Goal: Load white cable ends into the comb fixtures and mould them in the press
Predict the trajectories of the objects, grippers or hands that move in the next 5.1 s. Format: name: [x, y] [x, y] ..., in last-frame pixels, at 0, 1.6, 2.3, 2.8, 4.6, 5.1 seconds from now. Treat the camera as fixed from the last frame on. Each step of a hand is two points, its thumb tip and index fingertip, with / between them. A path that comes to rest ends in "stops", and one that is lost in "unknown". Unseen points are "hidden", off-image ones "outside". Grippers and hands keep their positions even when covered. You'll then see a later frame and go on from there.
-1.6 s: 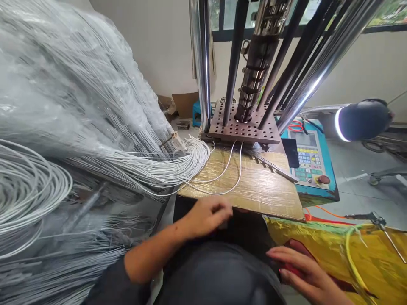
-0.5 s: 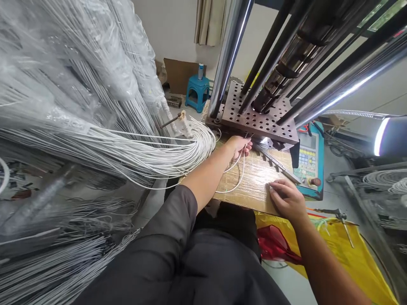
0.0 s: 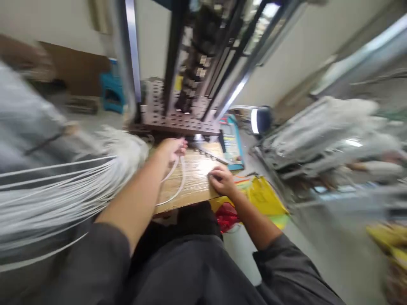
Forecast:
pair of white cables: hidden [179, 163] [183, 160] [184, 159] [180, 161] [173, 178]
right hand: [213, 178]/[210, 178] [217, 179]/[214, 177] [199, 139]/[198, 131] [182, 115]/[182, 115] unknown

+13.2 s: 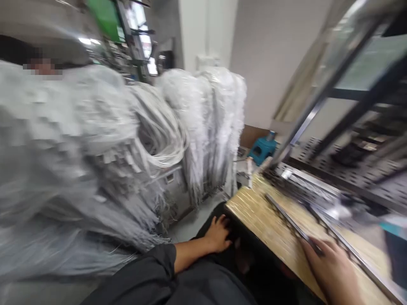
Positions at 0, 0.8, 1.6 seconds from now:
metal comb fixture: [293, 224] [281, 217] [295, 226]
left hand: [231, 244]/[232, 230] [226, 237]/[231, 231] [230, 238]/[231, 229]
right hand: [302, 234]/[301, 238] [303, 242]/[306, 241] [340, 251]/[349, 246]

